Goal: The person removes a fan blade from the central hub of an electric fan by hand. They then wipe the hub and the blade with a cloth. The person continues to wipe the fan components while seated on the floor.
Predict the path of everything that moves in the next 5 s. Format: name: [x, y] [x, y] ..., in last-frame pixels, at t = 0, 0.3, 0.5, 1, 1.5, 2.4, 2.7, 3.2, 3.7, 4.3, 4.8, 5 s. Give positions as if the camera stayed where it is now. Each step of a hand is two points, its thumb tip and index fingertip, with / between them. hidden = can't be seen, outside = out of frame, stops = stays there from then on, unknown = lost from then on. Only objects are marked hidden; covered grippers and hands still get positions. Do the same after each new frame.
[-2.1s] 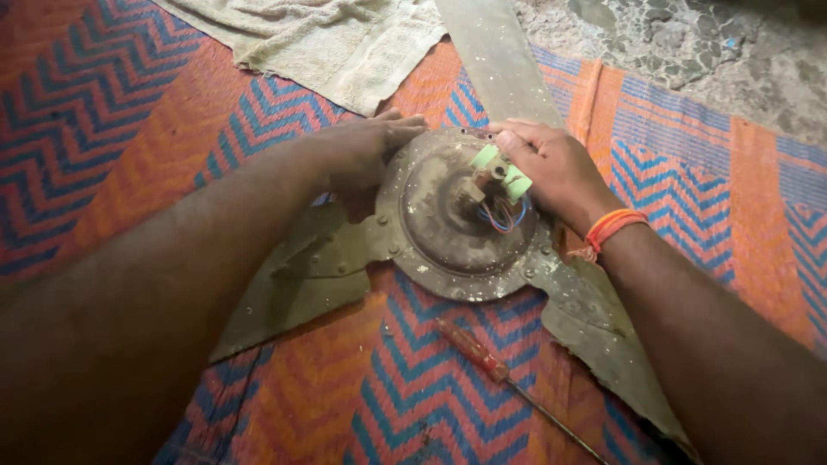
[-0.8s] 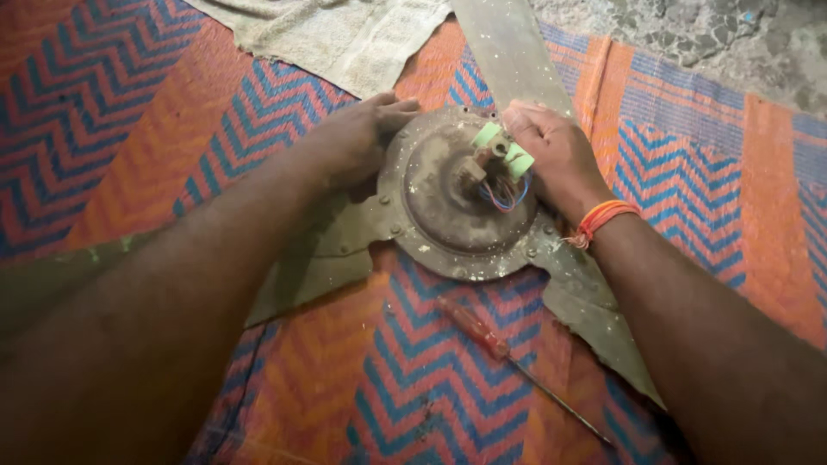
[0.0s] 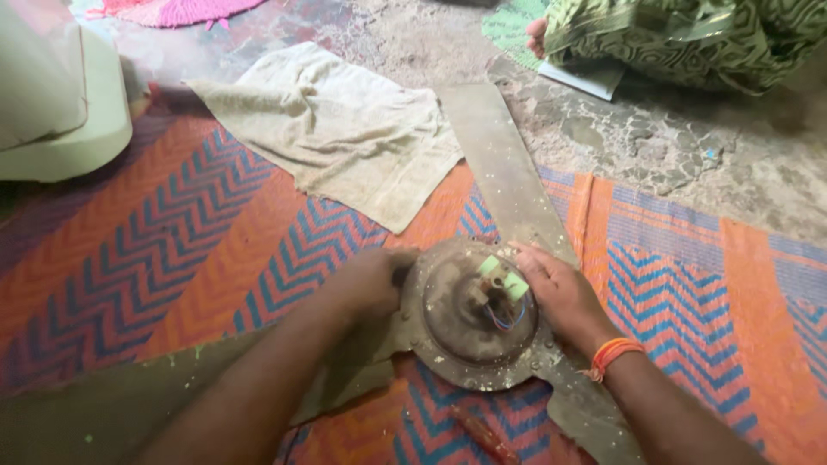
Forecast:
left hand: [405, 293]/[430, 267] [396, 295]/[405, 284] [393, 299]/[401, 290] [391, 292]/[401, 287] [397, 298]/[407, 286] [407, 293]/[414, 275] [405, 298]/[415, 281] [403, 280]/[410, 270] [407, 289]/[417, 281] [411, 269]/[414, 267] [392, 288]/[394, 251] [400, 268]/[399, 251]
right hand: [526, 260]/[517, 250] [522, 263]/[514, 250] [528, 271]/[532, 245] [529, 285]/[526, 260] [535, 301]/[545, 295] [539, 316]/[545, 302] [542, 317]/[546, 304] [541, 320]/[547, 304] [551, 322]/[551, 307] [547, 320]/[547, 305] [562, 294]/[558, 306] [546, 258]/[546, 253]

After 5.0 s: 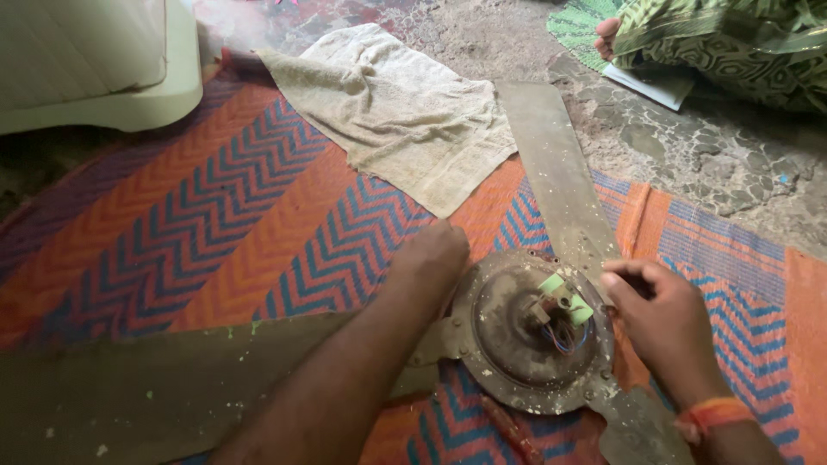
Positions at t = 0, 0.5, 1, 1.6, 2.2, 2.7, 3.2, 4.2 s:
detached grey fan blade: [554, 180] [554, 180] [554, 180] [564, 179] [547, 163] [520, 154] [520, 146] [542, 151]
ceiling fan motor hub with two blades: [532, 331] [540, 336] [537, 314] [527, 295] stops
left hand: [450, 270]/[450, 253] [452, 252]/[448, 251] [451, 255]/[447, 254] [454, 264]/[450, 261] [429, 249]/[419, 247] [434, 244]/[422, 245] [434, 256]/[425, 263] [436, 250]/[424, 253]
right hand: [610, 279]/[608, 273] [508, 257]/[503, 250] [508, 245]/[504, 247] [568, 261]/[621, 230] [587, 207]/[585, 214] [537, 201]/[537, 210] [533, 188]/[535, 198] [544, 196]/[547, 209]

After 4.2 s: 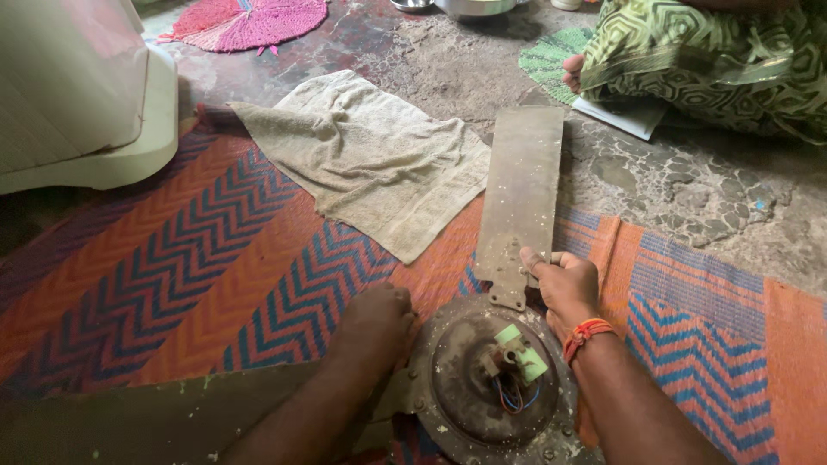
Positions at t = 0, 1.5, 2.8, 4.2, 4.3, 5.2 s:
detached grey fan blade: [521, 204] [518, 207] [510, 204] [509, 201] [509, 192] [538, 181]
left hand: [414, 316]/[403, 319] [413, 287]/[407, 293] [500, 286]/[473, 287] [498, 282]/[468, 273] [502, 284]/[483, 275] [503, 287]/[483, 273]
right hand: [525, 251]/[530, 263] [525, 253]/[523, 245] [527, 302]/[525, 299] [530, 312]/[529, 305] [525, 315]/[522, 307] [520, 314]/[523, 305]

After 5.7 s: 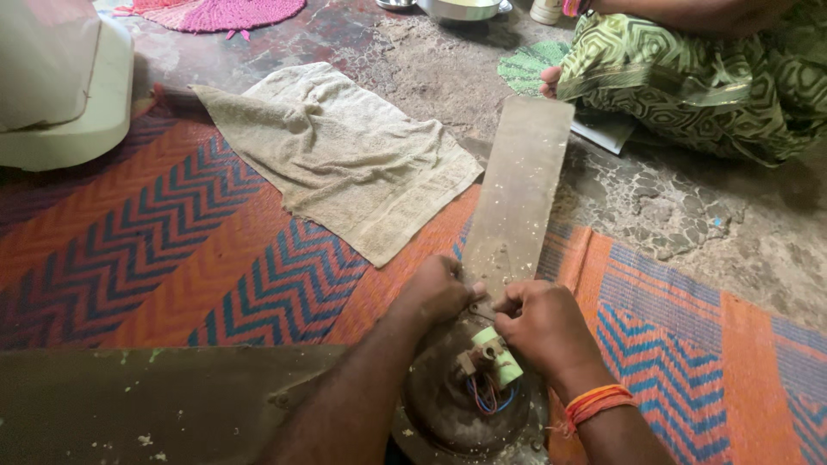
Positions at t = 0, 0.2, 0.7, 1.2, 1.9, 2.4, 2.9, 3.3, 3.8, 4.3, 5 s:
detached grey fan blade: [518, 200] [531, 190] [526, 189] [527, 187] [522, 190] [504, 185] stops

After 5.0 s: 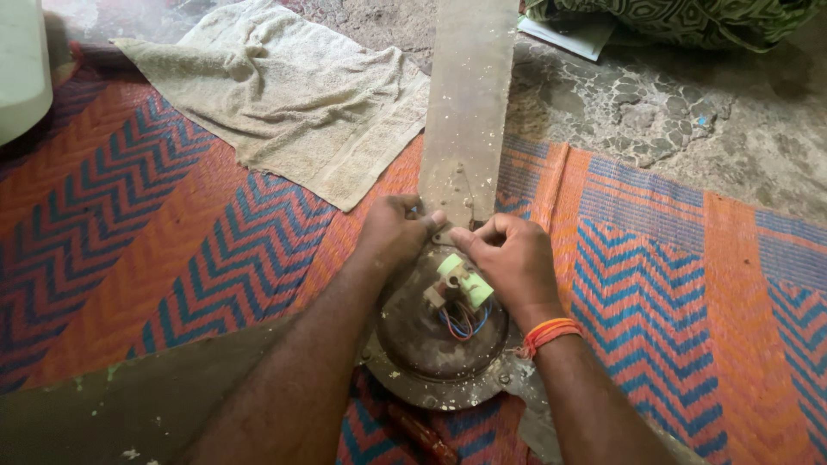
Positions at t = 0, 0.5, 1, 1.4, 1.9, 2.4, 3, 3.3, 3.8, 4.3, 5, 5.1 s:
detached grey fan blade: [468, 110] [469, 111] [466, 109] [466, 115] [473, 107] [474, 108] [472, 107] [477, 107] [469, 131] [477, 115] [464, 134] [468, 131]
right hand: [457, 238]/[474, 250] [463, 236]/[466, 232] [459, 241]/[458, 234] [460, 239]/[462, 237] [460, 241]/[463, 239] [460, 239]/[469, 243] [459, 238]/[469, 242] [457, 236]/[470, 242] [458, 240]/[463, 239] [459, 239]/[465, 239] [463, 241]/[469, 244] [464, 240]/[470, 237]

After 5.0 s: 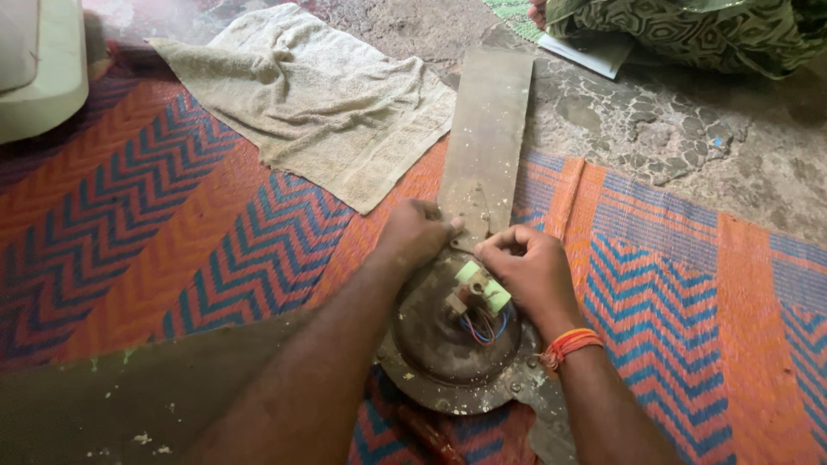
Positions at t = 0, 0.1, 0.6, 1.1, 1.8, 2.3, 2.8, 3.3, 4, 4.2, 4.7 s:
detached grey fan blade: [486, 145] [490, 142] [491, 146] [488, 140] [499, 139] [493, 134] [494, 136] [497, 134] [495, 136] [495, 135] [497, 116]
left hand: [460, 224]/[444, 227] [462, 226]/[444, 230] [396, 260]/[413, 252] [365, 274]/[368, 280] [476, 234]/[468, 224] [475, 233]/[470, 223] [467, 220]/[464, 220] stops
right hand: [481, 249]/[487, 253] [482, 248]/[488, 246] [503, 232]/[499, 243] [504, 226]/[506, 255] [490, 221]/[485, 214] [489, 223]/[482, 207] [484, 227]/[481, 210] [482, 227]/[481, 208] [479, 227]/[478, 207] [479, 227]/[478, 205] [482, 225]/[484, 199]

